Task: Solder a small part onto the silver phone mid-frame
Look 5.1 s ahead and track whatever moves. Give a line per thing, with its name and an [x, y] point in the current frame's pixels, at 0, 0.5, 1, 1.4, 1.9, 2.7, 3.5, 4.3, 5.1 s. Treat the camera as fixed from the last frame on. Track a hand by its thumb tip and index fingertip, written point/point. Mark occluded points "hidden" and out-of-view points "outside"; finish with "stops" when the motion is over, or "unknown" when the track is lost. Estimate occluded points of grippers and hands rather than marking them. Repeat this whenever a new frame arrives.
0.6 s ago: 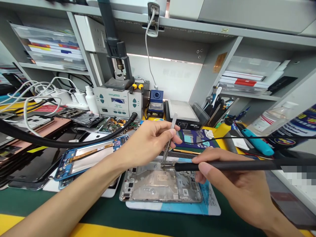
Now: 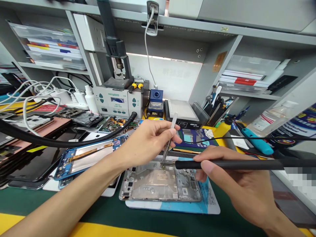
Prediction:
silver metal tweezers: [169, 139] [170, 139] [170, 139] [169, 140] [166, 139] [166, 139] [166, 139] [163, 139] [163, 140]
black soldering iron: [220, 165] [221, 166] [221, 166] [222, 166] [225, 160] [223, 160] [223, 161] [221, 165] [220, 161]
left hand: [179, 131]/[181, 145] [179, 132]/[181, 145] [179, 131]/[181, 144] [180, 130]/[180, 137] [177, 131]/[176, 134] [178, 135]/[174, 136] [179, 131]/[174, 134] [177, 127]/[171, 131] [176, 125]/[169, 133]
right hand: [201, 160]/[195, 164] [200, 159]/[196, 165] [202, 158]/[197, 164] [204, 158]/[198, 163] [208, 153]/[204, 155] [204, 153]/[201, 158] [205, 154]/[199, 157] [203, 157]/[198, 159] [202, 153]/[198, 158]

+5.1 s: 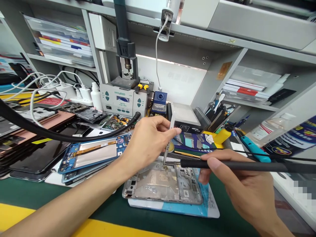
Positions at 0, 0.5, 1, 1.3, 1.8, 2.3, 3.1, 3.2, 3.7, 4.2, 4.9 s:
black soldering iron: [225, 165] [220, 165] [218, 165] [219, 165] [220, 166] [223, 165] [238, 164] [239, 163] [238, 166] [238, 167] [238, 169]
right hand: [207, 156]/[202, 161] [206, 156]/[202, 160] [204, 160]/[199, 162] [206, 159]/[201, 162] [207, 160]/[201, 164] [207, 156]/[202, 160] [209, 156]/[203, 164] [209, 156]/[204, 165] [208, 160]/[205, 169] [207, 161]/[204, 171] [207, 163]/[204, 172]

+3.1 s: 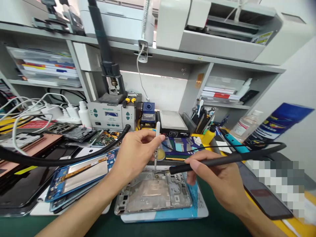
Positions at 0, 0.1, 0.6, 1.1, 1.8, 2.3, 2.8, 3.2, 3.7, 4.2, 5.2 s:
black soldering iron: [211, 163] [212, 162] [214, 164] [214, 165] [214, 168] [216, 166] [220, 162] [216, 165] [214, 167] [211, 158] [205, 159]
left hand: [167, 135]/[162, 144] [168, 136]/[163, 145] [169, 136]/[164, 143] [168, 136]/[163, 143] [168, 136]/[164, 142] [167, 134]/[163, 144] [163, 133]/[164, 143] [163, 133]/[168, 139] [163, 133]/[166, 138] [159, 131]/[159, 139] [160, 140]/[160, 149]
right hand: [189, 159]/[186, 167] [190, 160]/[187, 168] [189, 163]/[188, 172] [189, 164]/[187, 173] [189, 166]/[187, 174] [193, 163]/[191, 173] [200, 157]/[200, 165] [193, 163]/[194, 171] [192, 164]/[194, 175] [191, 154]/[191, 165] [186, 155]/[187, 166]

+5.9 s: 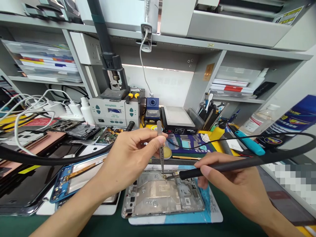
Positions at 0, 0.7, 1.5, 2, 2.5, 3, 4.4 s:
black soldering iron: [221, 168] [215, 173] [218, 179] [216, 180] [217, 180] [216, 180] [208, 155]
left hand: [167, 138]/[165, 153] [166, 139]/[167, 153] [163, 137]/[164, 148] [164, 138]/[165, 151] [165, 139]/[169, 148] [165, 139]/[168, 149] [163, 139]/[166, 150]
right hand: [199, 164]/[196, 170] [199, 168]/[195, 173] [201, 170]/[196, 181] [200, 171]/[198, 185] [201, 171]/[196, 182] [200, 170]/[195, 179] [192, 151]/[196, 166]

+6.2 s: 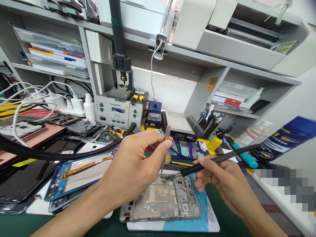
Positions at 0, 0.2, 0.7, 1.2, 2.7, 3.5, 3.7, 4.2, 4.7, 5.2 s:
silver metal tweezers: [165, 151] [165, 151] [165, 151] [165, 150] [163, 149] [164, 149] [164, 149] [164, 149] [153, 137] [150, 132]
black soldering iron: [211, 162] [210, 163] [210, 163] [211, 162] [216, 167] [217, 169] [217, 170] [220, 169] [215, 158] [210, 155]
left hand: [171, 143]/[173, 152] [171, 144]/[173, 152] [170, 143]/[171, 154] [170, 143]/[169, 156] [169, 140]/[169, 151] [169, 141]/[169, 151] [170, 140]/[171, 149] [169, 140]/[168, 148] [158, 121]/[149, 132] [158, 122]/[147, 134]
right hand: [197, 156]/[195, 167] [196, 156]/[194, 168] [194, 158]/[194, 169] [194, 157]/[197, 174] [199, 163]/[195, 168] [198, 165]/[195, 171] [197, 165]/[194, 171] [200, 164]/[198, 170] [204, 147]/[206, 161] [200, 146]/[193, 151]

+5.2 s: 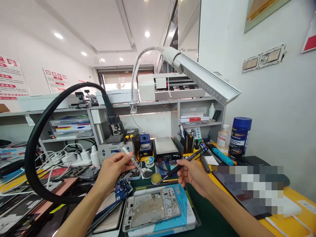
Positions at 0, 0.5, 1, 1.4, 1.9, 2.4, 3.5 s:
silver metal tweezers: [133, 160] [125, 164] [133, 167] [133, 165] [135, 165] [163, 158] [169, 174]
black soldering iron: [183, 164] [175, 163] [146, 169] [143, 168] [135, 157] [132, 161] [141, 162]
left hand: [135, 152]/[132, 162] [139, 156]/[133, 165] [152, 153]/[149, 159] [148, 152]/[149, 153] [148, 143]/[147, 148] [141, 151]/[142, 150] [144, 157]/[145, 147]
right hand: [174, 160]/[172, 165] [168, 157]/[166, 165] [138, 164]/[146, 173] [135, 168]/[139, 171] [138, 155]/[146, 168] [155, 151]/[161, 160] [163, 166]/[170, 177]

